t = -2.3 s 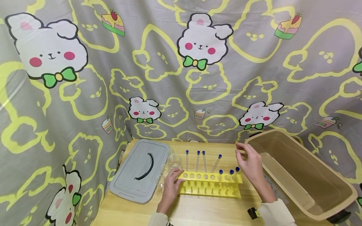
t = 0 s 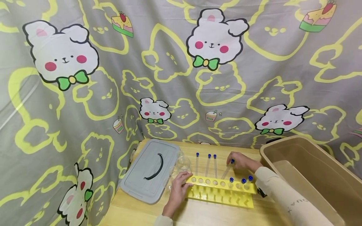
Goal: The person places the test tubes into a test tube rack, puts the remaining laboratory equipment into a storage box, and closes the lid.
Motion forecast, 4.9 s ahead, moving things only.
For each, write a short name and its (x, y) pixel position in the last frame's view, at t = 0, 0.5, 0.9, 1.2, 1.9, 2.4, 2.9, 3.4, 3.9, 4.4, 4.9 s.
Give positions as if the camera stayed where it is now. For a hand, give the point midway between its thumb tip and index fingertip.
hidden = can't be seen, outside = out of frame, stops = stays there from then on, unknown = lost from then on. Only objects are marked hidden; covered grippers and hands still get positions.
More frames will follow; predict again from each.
clear test tube with blue cap: (227, 170) (227, 172) (227, 173) (226, 170) (228, 157) (233, 159) (233, 159) (227, 163) (226, 170) (223, 177) (222, 181)
right hand: (232, 166) (232, 168) (235, 169) (234, 166) (236, 155) (239, 155) (238, 152) (233, 154) (231, 163) (228, 171) (225, 175)

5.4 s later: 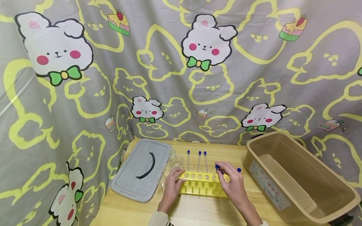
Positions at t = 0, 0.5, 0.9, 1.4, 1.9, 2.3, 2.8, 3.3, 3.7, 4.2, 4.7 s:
clear test tube with blue cap: (215, 175) (214, 178) (214, 178) (214, 179) (214, 179) (214, 178) (214, 179) (219, 183) stops
right hand: (217, 169) (214, 173) (214, 174) (214, 175) (215, 176) (216, 175) (216, 176) (228, 172) (244, 170) (244, 177) (239, 181)

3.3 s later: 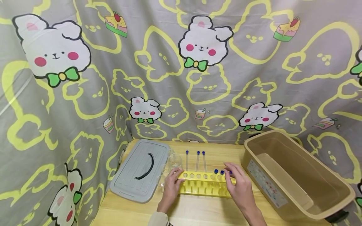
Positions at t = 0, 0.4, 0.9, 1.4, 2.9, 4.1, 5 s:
yellow test tube rack: (210, 183) (209, 184) (210, 184) (210, 184) (220, 185) (224, 186) (225, 185)
left hand: (185, 176) (184, 176) (184, 176) (184, 176) (191, 164) (204, 156) (207, 160)
right hand: (226, 170) (242, 168) (241, 175) (237, 180) (249, 183) (253, 184) (254, 184)

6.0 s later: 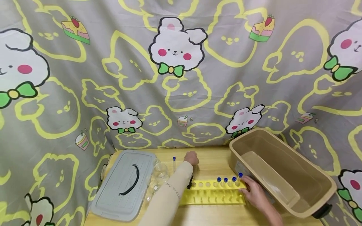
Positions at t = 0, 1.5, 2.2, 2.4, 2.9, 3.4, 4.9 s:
clear test tube with blue cap: hidden (200, 169) (199, 174) (201, 177) (203, 183) (203, 185) (203, 188)

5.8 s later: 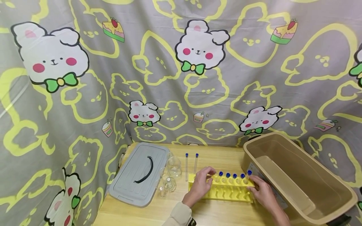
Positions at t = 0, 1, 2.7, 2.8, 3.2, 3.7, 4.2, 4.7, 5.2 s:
clear test tube with blue cap: (196, 164) (196, 164) hidden hidden (198, 159) (200, 156) (202, 157) (204, 158) (207, 164)
left hand: (215, 178) (202, 154) (196, 155) (196, 156) (198, 151) (202, 145) (205, 146) (206, 147) (210, 156)

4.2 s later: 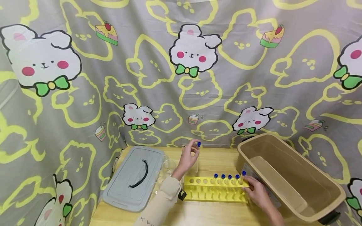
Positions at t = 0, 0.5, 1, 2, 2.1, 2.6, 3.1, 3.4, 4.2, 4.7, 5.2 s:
clear test tube with blue cap: (198, 158) (199, 159) (203, 164) (205, 166) (205, 167) (206, 175) (206, 176) stops
left hand: (200, 147) (201, 148) (205, 157) (208, 163) (208, 164) (209, 172) (209, 173) (209, 174) (209, 175) (206, 175) (196, 160)

